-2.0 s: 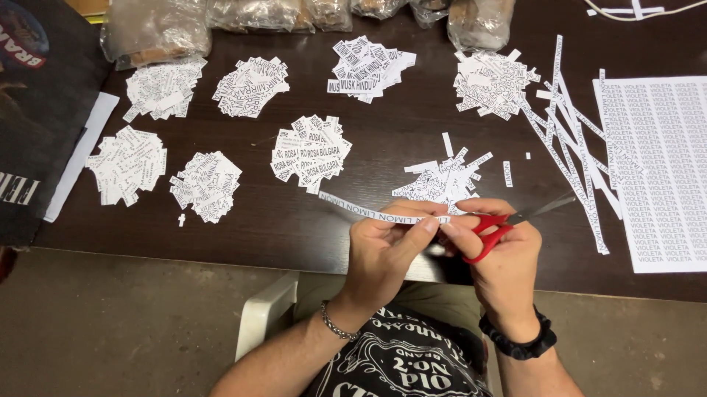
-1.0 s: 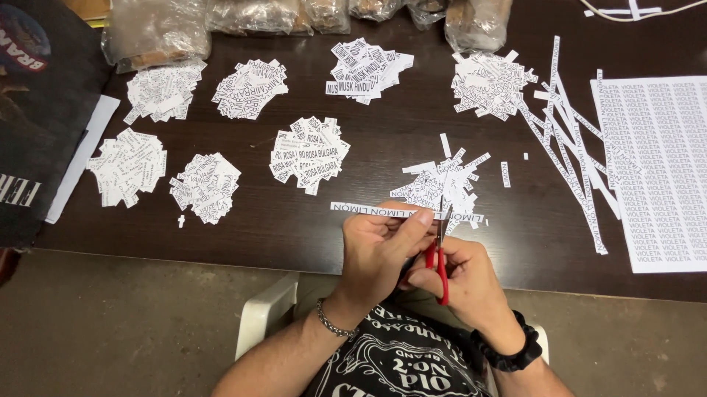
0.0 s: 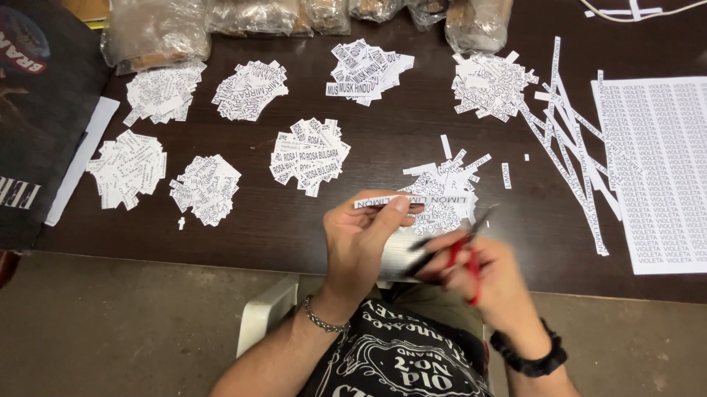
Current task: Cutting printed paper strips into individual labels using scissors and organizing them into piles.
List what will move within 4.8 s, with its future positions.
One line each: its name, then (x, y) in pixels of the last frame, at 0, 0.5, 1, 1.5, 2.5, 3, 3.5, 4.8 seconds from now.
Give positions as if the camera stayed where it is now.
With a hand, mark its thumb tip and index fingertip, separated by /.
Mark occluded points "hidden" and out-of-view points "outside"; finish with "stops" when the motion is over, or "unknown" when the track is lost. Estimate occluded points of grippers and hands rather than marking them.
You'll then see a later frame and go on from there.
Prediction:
red-handled scissors: (467, 247) (443, 250) (505, 231) (449, 254) (512, 252) (634, 296) (693, 348) (622, 290)
short LIMON paper strip: (407, 200) (426, 219) (421, 227) (423, 204) hidden hidden hidden hidden
pair of LIMON paper strips: (583, 189) (583, 189) (583, 189) (583, 189) (583, 189) (583, 189) (583, 189) (568, 278)
left hand: (404, 201)/(411, 201) (426, 220)/(432, 224) (435, 230)/(445, 224) (408, 206)/(415, 207) (432, 218)/(413, 261) (436, 296)/(414, 289) (562, 310)/(606, 258) (514, 307)/(518, 316)
right hand: (437, 272)/(424, 249) (415, 278)/(412, 269) (449, 228)/(458, 219) (417, 285)/(413, 259) (489, 255)/(466, 254) (616, 303)/(574, 286) (666, 347)/(617, 325) (567, 274)/(565, 262)

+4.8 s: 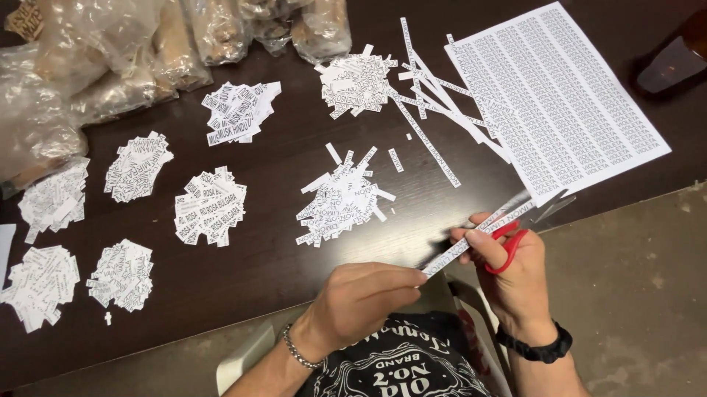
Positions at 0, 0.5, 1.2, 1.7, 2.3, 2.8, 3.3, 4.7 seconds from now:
red-handled scissors: (517, 229) (459, 243) (454, 233) (447, 237) (469, 230) (460, 230) (468, 233) (473, 211)
pair of LIMON paper strips: (475, 235) (415, 239) (401, 239) (386, 265) (385, 278) (383, 275) (392, 241) (354, 260)
left hand: (407, 288)/(414, 295) (383, 256)/(379, 227) (378, 250)/(385, 252) (385, 255)/(394, 256) (385, 270)/(394, 264) (392, 260)/(400, 256) (381, 251)/(392, 247) (414, 294)/(414, 249)
right hand: (468, 233)/(467, 221) (406, 244)/(415, 256) (405, 241)/(410, 243) (398, 241)/(404, 243) (412, 233)/(426, 208) (409, 235)/(420, 213) (416, 228)/(429, 208) (415, 212)/(429, 201)

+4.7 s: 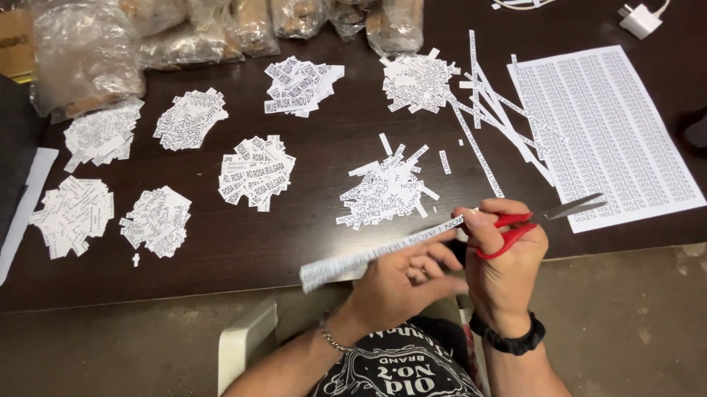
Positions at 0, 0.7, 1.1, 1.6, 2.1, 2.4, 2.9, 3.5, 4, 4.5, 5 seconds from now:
red-handled scissors: (528, 221) (432, 263) (421, 258) (460, 215) (463, 202) (402, 250) (396, 255) (399, 245) (453, 218) (452, 216) (393, 259)
pair of LIMON paper strips: (387, 251) (355, 209) (370, 225) (342, 215) (352, 217) (346, 204) (347, 211) (342, 222) (358, 232) (353, 222) (365, 224)
left hand: (460, 289)/(460, 248) (380, 208)/(388, 199) (400, 225)/(412, 225) (388, 212)/(393, 211) (377, 212)/(380, 213) (367, 199)/(374, 223) (363, 205)/(377, 205) (380, 212)/(391, 212) (394, 223)/(395, 221) (360, 219)/(370, 214) (376, 220)/(385, 218)
right hand: (470, 213)/(484, 205) (400, 293)/(394, 271) (387, 282)/(390, 271) (408, 224)/(417, 206) (412, 210)/(426, 191) (376, 285)/(373, 259) (368, 286)/(368, 265) (369, 265)/(370, 264) (404, 221)/(420, 201) (409, 226)/(410, 220) (367, 287)/(366, 273)

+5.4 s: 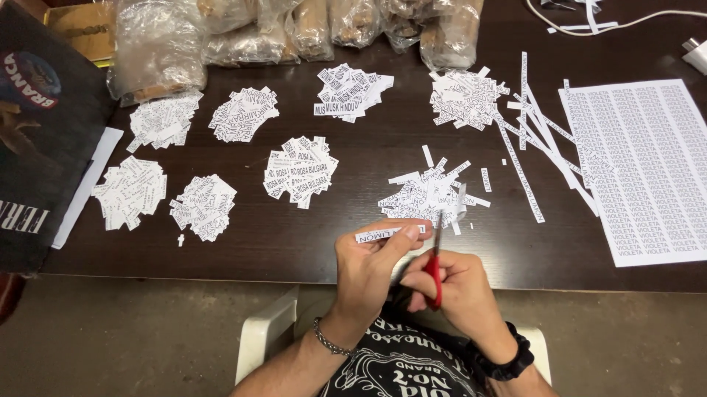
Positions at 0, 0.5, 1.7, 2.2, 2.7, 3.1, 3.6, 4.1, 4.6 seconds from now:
red-handled scissors: (435, 259) (485, 243) (496, 238) (490, 243) (431, 276) (428, 270) (456, 261) (595, 310) (632, 332)
pair of LIMON paper strips: (390, 233) (400, 251) (412, 241) (413, 227) (430, 236) (424, 235) hidden hidden hidden
left hand: (417, 227)/(430, 235) (428, 248)/(434, 243) (408, 258)/(404, 228) (396, 234)/(400, 225) (412, 237)/(416, 233) (413, 239)/(417, 237) (403, 226)/(405, 218) (452, 267)/(451, 254) (532, 318)/(569, 246)
right hand: (402, 276)/(408, 283) (433, 243)/(448, 222) (445, 238)/(460, 224) (451, 245)/(453, 236) (402, 303)/(402, 285) (400, 295)/(399, 280) (434, 278)/(423, 273) (596, 319)/(540, 313) (626, 354)/(566, 321)

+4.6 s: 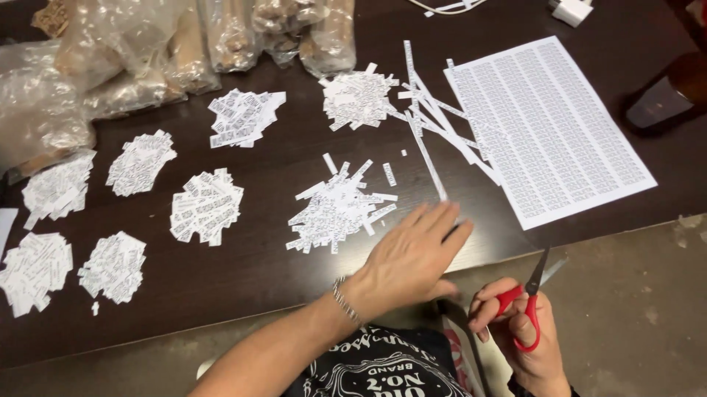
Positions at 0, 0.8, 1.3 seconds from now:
red-handled scissors: (530, 294) (459, 282) (393, 221)
long LIMON paper strip: (428, 158) (422, 295) (336, 227)
left hand: (455, 299)/(469, 223) (331, 353)/(344, 354) (318, 308)/(309, 267)
right hand: (522, 319)/(480, 297) (415, 287)/(415, 270) (345, 227)/(355, 216)

